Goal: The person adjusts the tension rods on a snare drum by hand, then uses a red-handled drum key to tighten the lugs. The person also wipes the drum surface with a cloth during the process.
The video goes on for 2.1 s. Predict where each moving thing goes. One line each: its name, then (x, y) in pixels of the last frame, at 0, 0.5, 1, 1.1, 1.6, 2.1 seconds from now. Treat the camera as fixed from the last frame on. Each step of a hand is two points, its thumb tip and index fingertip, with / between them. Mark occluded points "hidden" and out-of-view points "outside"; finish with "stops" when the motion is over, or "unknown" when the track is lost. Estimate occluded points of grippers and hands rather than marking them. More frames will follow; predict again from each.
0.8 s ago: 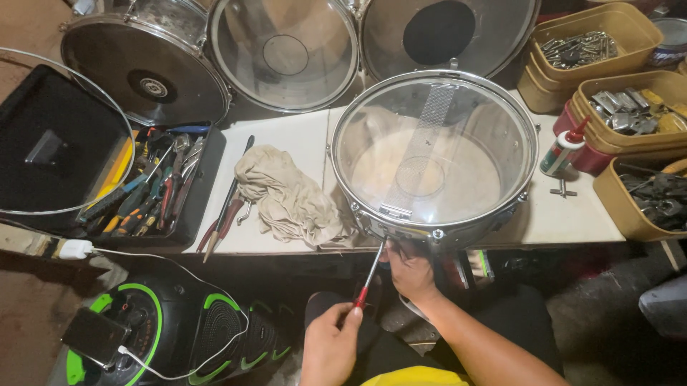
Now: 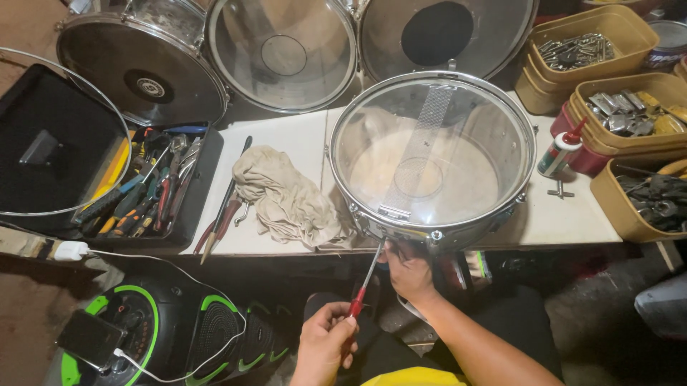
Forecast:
left hand: (352, 319)/(354, 312) (353, 319)/(356, 314) (352, 319)/(355, 311) (351, 319)/(355, 311) (352, 318)/(356, 308) (353, 319)/(343, 300)

